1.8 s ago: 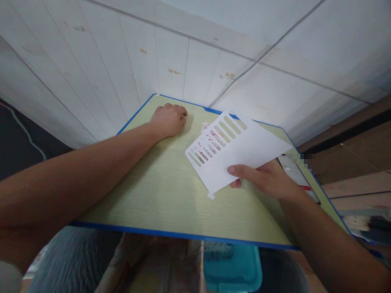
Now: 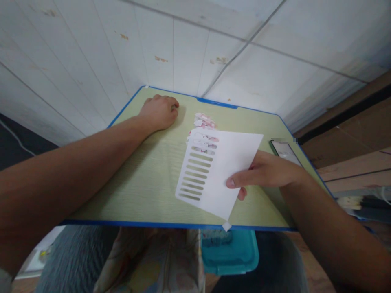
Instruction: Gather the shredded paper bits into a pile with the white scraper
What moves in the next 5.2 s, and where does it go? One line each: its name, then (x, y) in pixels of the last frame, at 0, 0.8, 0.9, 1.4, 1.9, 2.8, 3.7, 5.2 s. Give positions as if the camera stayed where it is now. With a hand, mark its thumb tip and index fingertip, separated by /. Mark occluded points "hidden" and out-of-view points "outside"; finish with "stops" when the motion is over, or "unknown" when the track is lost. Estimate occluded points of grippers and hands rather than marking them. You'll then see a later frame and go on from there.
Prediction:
white slotted plastic scraper: (218, 170) (256, 117) (256, 119) (246, 123) (249, 121) (235, 130) (221, 145) (204, 160)
right hand: (225, 189)/(227, 188) (235, 135)/(244, 146) (234, 137)/(246, 150) (231, 143)/(242, 157) (230, 140)/(240, 156) (214, 153)/(230, 168) (204, 175)/(221, 180) (196, 197)/(205, 200)

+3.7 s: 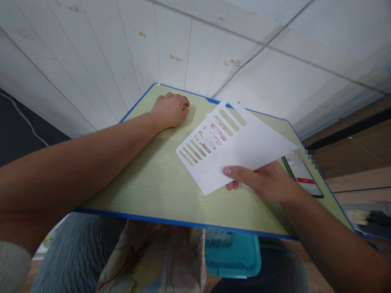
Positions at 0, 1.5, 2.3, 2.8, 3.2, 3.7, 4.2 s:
white slotted plastic scraper: (232, 146) (214, 160) (252, 132) (232, 146) (223, 170) (225, 168) (230, 156)
right hand: (213, 175)/(229, 182) (205, 196)/(213, 200) (226, 150)/(240, 169) (219, 167)/(231, 176) (224, 193)/(229, 194) (224, 190)/(229, 191) (227, 180)/(232, 184)

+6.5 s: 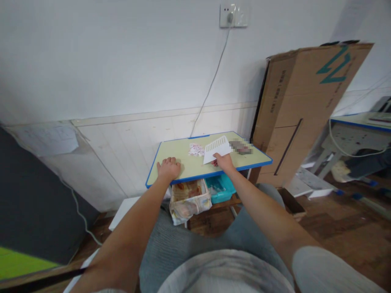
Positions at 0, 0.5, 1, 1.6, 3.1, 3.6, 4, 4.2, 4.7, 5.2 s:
white slotted plastic scraper: (217, 150) (216, 152) (214, 154) (209, 155) (207, 154) (201, 145) (192, 145) (199, 145) (198, 144) (228, 143)

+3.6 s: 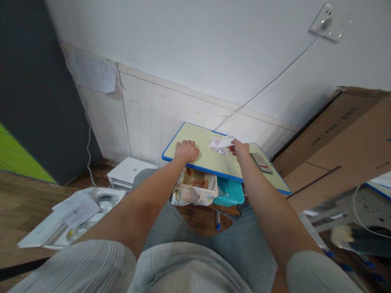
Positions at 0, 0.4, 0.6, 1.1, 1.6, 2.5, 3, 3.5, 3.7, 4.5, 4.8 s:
white slotted plastic scraper: (224, 142) (214, 138) (221, 142) (221, 141) (253, 153) (253, 153) (251, 154) (249, 155) (247, 156) (230, 154) (235, 153)
shredded paper bits: (219, 146) (219, 148) (221, 150) (224, 150) (227, 148) stops
right hand: (228, 139)/(230, 141) (213, 134)/(216, 136) (219, 137)/(222, 139) (217, 137)/(219, 139) (245, 154)/(244, 153) (243, 151)/(244, 153) unknown

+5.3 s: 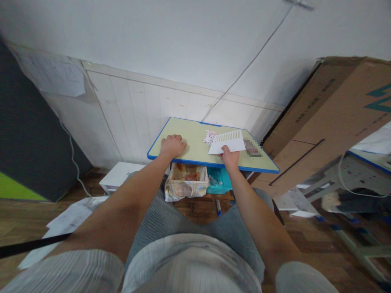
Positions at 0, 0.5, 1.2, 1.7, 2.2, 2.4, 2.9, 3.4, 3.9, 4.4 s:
white slotted plastic scraper: (228, 142) (222, 144) (222, 144) (222, 144) (219, 144) (219, 144) (219, 145) (239, 140) (239, 141) (232, 143)
right hand: (222, 147)/(222, 147) (217, 149)/(219, 150) (217, 149)/(219, 149) (218, 150)/(219, 149) (215, 151)/(217, 150) (215, 150)/(218, 148) (215, 151)/(217, 148) (232, 142)/(233, 140) (232, 144)/(233, 143) (229, 148)/(230, 145)

